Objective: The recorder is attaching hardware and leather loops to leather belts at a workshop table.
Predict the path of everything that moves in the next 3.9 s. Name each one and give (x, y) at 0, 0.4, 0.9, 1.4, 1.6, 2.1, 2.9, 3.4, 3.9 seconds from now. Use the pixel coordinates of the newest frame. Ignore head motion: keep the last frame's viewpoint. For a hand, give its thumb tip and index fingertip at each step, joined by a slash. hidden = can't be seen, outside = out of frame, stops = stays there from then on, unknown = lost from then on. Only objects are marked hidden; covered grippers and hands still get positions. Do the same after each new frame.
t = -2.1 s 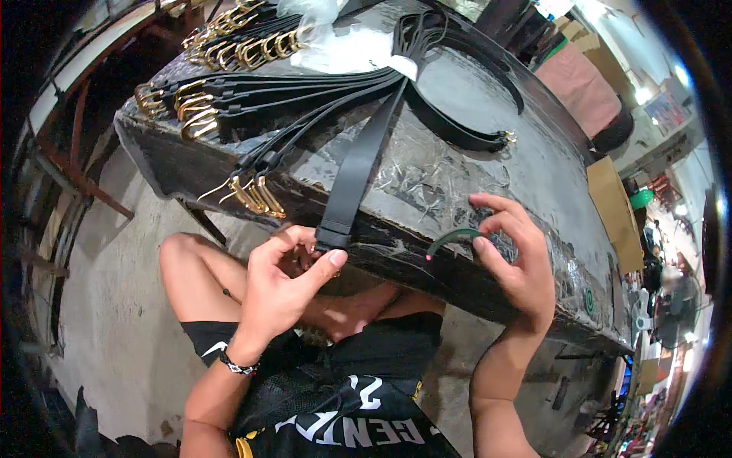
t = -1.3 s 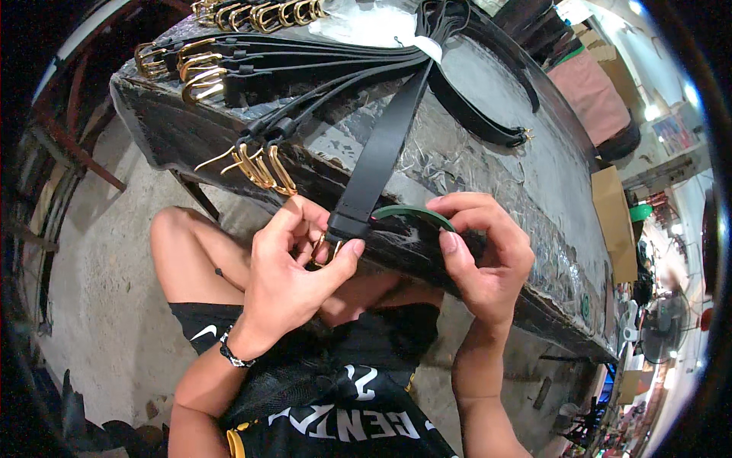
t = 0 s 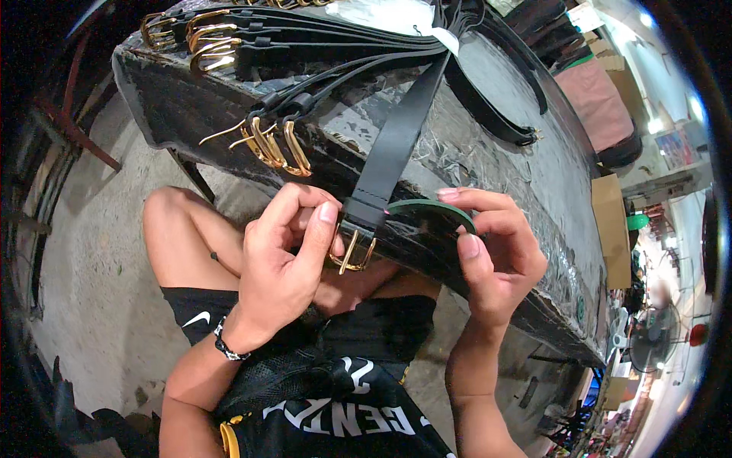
green mosquito coil piece: (435, 205) (412, 212) (396, 222) (392, 221) (394, 223) (434, 229) (426, 233) (428, 228) (526, 177)
black belt with gold buckle: (397, 137) (400, 135) (399, 141) (397, 141) (399, 142) (390, 137) (390, 140) (389, 138) (377, 125)
left hand: (335, 210)/(333, 209) (325, 216)/(327, 225) (321, 220)/(326, 227) (322, 220)/(327, 227) (320, 219)/(326, 229) (349, 234)/(346, 239) (346, 231)/(341, 224) (339, 225)/(337, 222) (381, 251)/(366, 183)
right hand: (460, 234)/(466, 226) (434, 240)/(443, 228) (425, 244)/(433, 232) (420, 245)/(430, 232) (424, 243)/(433, 232) (459, 253)/(465, 240) (452, 250)/(461, 240) (458, 246)/(464, 235) (542, 210)/(536, 205)

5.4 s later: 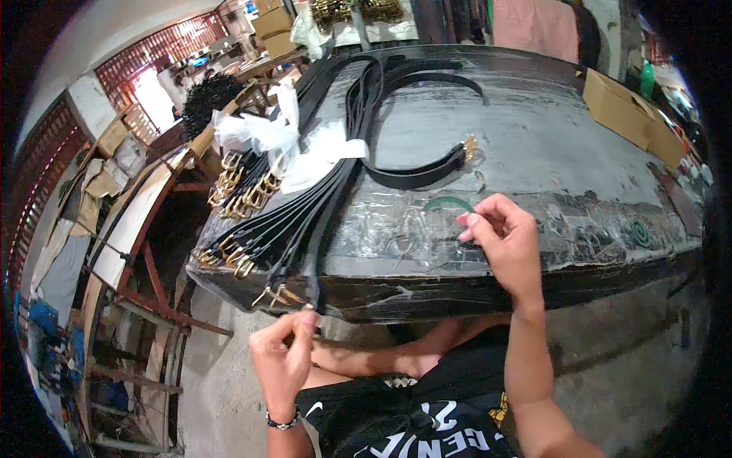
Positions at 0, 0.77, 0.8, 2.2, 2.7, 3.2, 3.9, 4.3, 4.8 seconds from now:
green mosquito coil piece: (450, 200) (455, 195) (455, 195) (477, 174) (531, 170) (530, 169) (418, 275) (411, 263) (396, 266)
black belt with gold buckle: (320, 235) (331, 236) (333, 231) (294, 242) stops
black belt with gold buckle: (406, 180) (406, 180) (406, 180) (406, 180) (383, 180) (346, 227) (355, 245) (362, 256) (363, 254)
black belt with gold buckle: (412, 172) (412, 172) (412, 172) (412, 172) (446, 155) (402, 202) stops
left hand: (310, 315)/(308, 313) (297, 312)/(306, 310) (304, 310)/(313, 306) (260, 304)/(235, 266) (436, 179)/(440, 159) (325, 281)/(341, 262) (348, 305)/(341, 292) (341, 308)/(343, 304) (323, 319)/(336, 327)
right hand: (471, 217)/(471, 221) (476, 213)/(477, 218) (475, 213)/(476, 218) (497, 197)/(495, 199) (547, 192)/(543, 197) (550, 192)/(544, 196) (444, 275)/(451, 266) (437, 262)/(437, 259) (421, 275)/(421, 270)

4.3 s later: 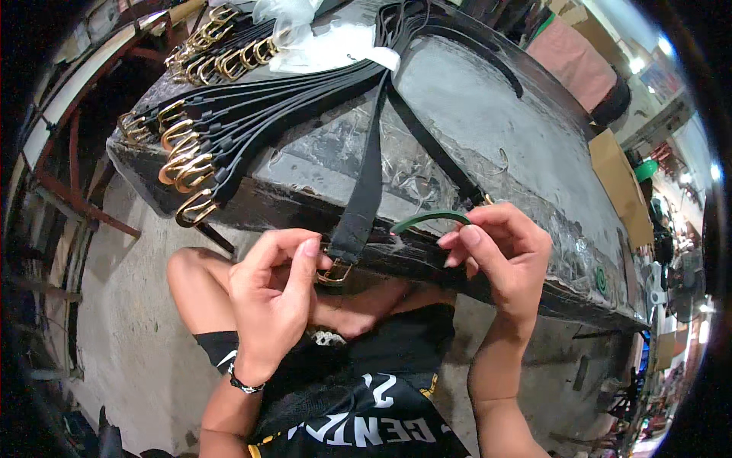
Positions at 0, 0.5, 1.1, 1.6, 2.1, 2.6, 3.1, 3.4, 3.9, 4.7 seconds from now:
green mosquito coil piece: (431, 215) (411, 212) (422, 199) (418, 233) (454, 248) (438, 228) (397, 234) (397, 234) (448, 199) (422, 244)
black belt with gold buckle: (367, 183) (374, 181) (379, 181) (381, 179) (385, 185) (391, 189) (391, 183) (391, 184) (393, 176) (384, 178)
left hand: (315, 244)/(316, 238) (289, 255)/(301, 269) (279, 236)/(288, 243) (353, 261)/(342, 264) (341, 265)/(343, 266) (348, 273)/(349, 273) (350, 279)/(352, 274) (349, 278)/(352, 275) (391, 260)/(374, 262) (367, 259)/(363, 265)
right hand: (467, 228)/(463, 223) (441, 235)/(442, 229) (450, 225)/(451, 219) (457, 242)/(461, 233) (476, 234)/(480, 229) (467, 239)/(466, 230) (428, 246)/(434, 237) (429, 245)/(434, 238) (479, 229)/(479, 220) (451, 256)/(457, 248)

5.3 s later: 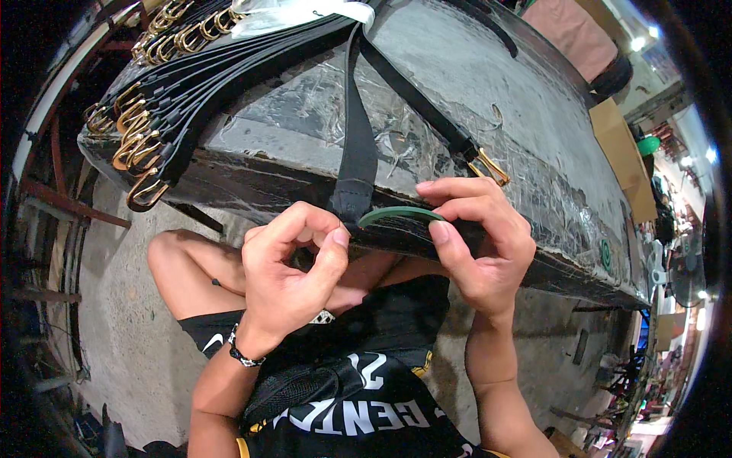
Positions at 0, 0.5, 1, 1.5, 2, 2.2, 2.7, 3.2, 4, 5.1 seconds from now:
green mosquito coil piece: (400, 211) (391, 171) (391, 173) (388, 175) (431, 159) (439, 148) (425, 188) (437, 173) (451, 157) (456, 165)
black belt with gold buckle: (359, 135) (365, 136) (364, 137) (362, 135) (361, 125) (359, 122) (364, 128) (371, 136) (372, 121) (375, 128)
left hand: (338, 230)/(336, 238) (336, 224)/(338, 234) (333, 225)/(336, 235) (328, 227)/(333, 237) (389, 229)/(349, 228) (381, 214)/(345, 219) (360, 224)/(344, 240) (383, 228)/(351, 230) (376, 201)/(357, 209) (379, 213)/(375, 178)
right hand: (435, 222)/(440, 215) (428, 196)/(434, 187) (428, 194)/(435, 188) (427, 195)/(432, 187) (469, 188)/(467, 175) (470, 187)/(464, 176) (460, 213)/(464, 205) (464, 206)/(468, 199) (477, 196)/(476, 187) (482, 203)/(483, 194)

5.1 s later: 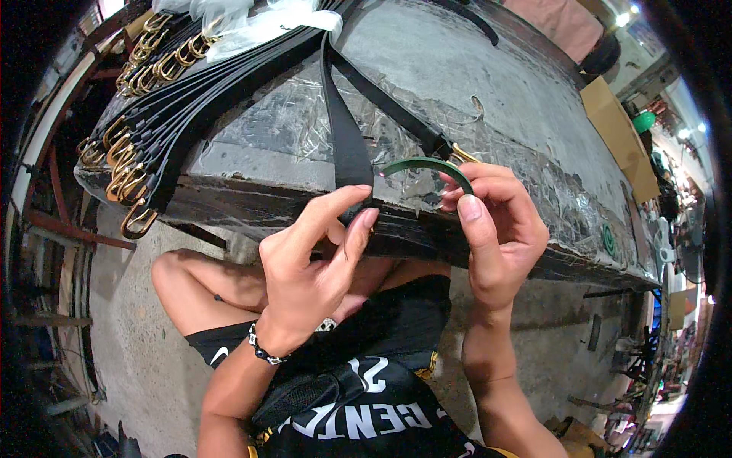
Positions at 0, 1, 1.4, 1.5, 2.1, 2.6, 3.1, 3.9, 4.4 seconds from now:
green mosquito coil piece: (432, 164) (411, 193) (406, 192) (408, 192) (434, 169) (487, 142) (462, 143) (387, 187) (357, 157)
black belt with gold buckle: (348, 135) (348, 141) (348, 141) (349, 141) (352, 143) (343, 133) (302, 140) (274, 138) (273, 139)
left hand: (360, 219)/(352, 185) (344, 228)/(338, 217) (342, 230)/(339, 219) (342, 230)/(339, 220) (312, 231)/(311, 222) (388, 218)/(413, 230) (348, 255)/(334, 270) (298, 251)/(262, 221) (301, 210)/(276, 230)
right hand: (463, 200)/(463, 190) (444, 218)/(450, 209) (442, 218)/(446, 210) (442, 217)/(446, 210) (464, 204)/(464, 195) (508, 180)/(491, 167) (497, 178)/(482, 171) (432, 191)/(437, 184) (408, 172)/(407, 165)

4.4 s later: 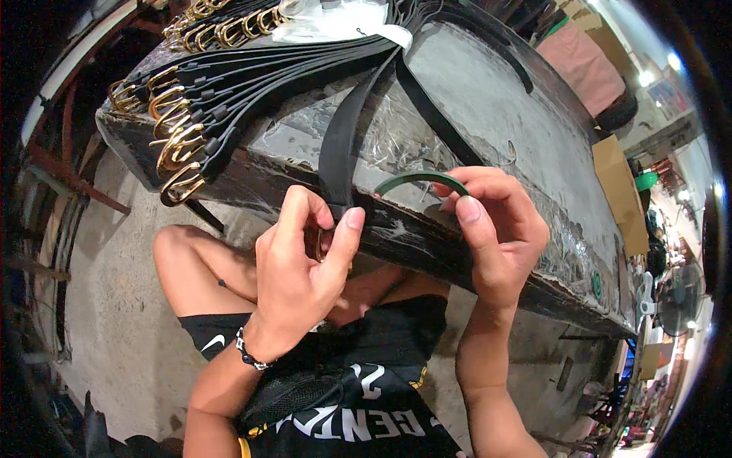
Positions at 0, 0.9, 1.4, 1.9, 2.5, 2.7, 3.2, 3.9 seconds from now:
green mosquito coil piece: (421, 176) (394, 181) (397, 180) (426, 187) (428, 197) (418, 209) (402, 213) hidden
left hand: (352, 213)/(321, 226) (336, 215)/(331, 220) (331, 216)/(327, 222) (308, 234)/(306, 226) (324, 228)/(322, 224) (325, 241)/(321, 235) (327, 251)/(323, 243) (326, 252)/(321, 244)
right hand: (464, 201)/(462, 194) (429, 202)/(432, 192) (430, 205)/(434, 193) (462, 212)/(460, 201) (466, 215)/(464, 205) (454, 222)/(452, 211) (435, 226)/(437, 213) unknown

